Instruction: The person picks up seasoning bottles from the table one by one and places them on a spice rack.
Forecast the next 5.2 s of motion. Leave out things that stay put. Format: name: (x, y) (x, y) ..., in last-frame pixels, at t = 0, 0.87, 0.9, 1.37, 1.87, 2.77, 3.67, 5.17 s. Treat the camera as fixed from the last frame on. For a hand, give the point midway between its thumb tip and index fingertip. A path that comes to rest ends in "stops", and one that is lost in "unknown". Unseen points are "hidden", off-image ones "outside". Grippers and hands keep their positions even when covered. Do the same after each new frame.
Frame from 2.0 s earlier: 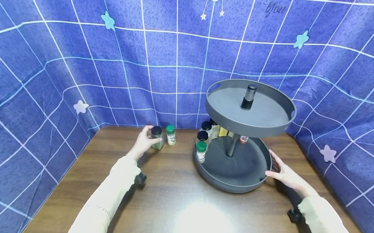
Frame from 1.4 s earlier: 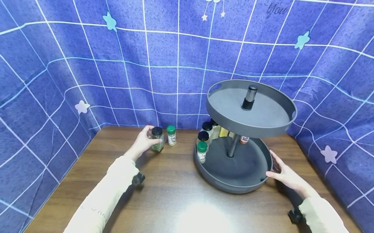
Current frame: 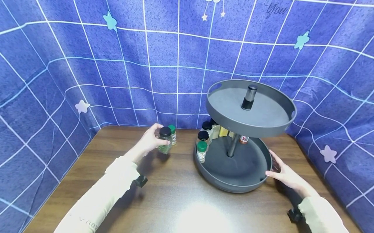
black-capped jar of green herbs: (165, 140) (176, 140) (177, 140) (182, 140) (193, 142) (206, 149) (211, 154) (210, 160)
left hand: (163, 136) (174, 136) (175, 136) (181, 137) (191, 137) (206, 144) (209, 150) (207, 159)

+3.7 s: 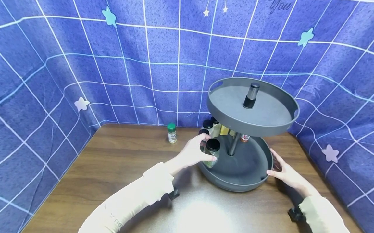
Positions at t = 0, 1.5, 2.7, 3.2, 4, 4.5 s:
black-capped jar of green herbs: (212, 153) (209, 159) stops
left hand: (210, 149) (208, 158) (203, 156) (197, 155) (196, 157) (197, 159)

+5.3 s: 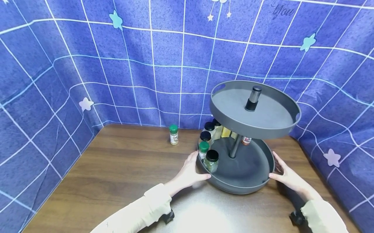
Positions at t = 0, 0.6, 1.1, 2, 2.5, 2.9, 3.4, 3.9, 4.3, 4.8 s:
left hand: (200, 162) (199, 162) (199, 161) (198, 157) (197, 154) (196, 151) (195, 153) (195, 158) (195, 162) (198, 164)

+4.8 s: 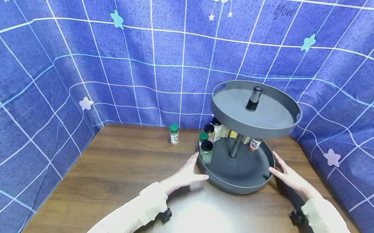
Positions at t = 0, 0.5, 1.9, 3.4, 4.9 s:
left hand: (199, 163) (199, 162) (198, 154) (195, 146) (177, 121)

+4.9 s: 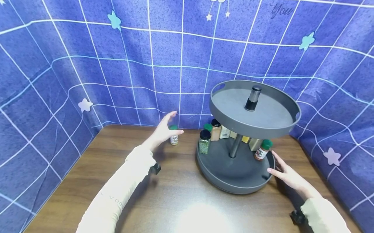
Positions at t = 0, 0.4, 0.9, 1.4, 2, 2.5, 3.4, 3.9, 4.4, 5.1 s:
green-capped white seasoning bottle: (174, 135) (174, 135) (174, 134) (174, 135) (174, 135) (176, 135) (179, 132) (184, 132) (191, 133) (201, 138)
left hand: (176, 122) (171, 125) (170, 129) (170, 130) (171, 130) (173, 130) (177, 127) (181, 127) (189, 128) (200, 133)

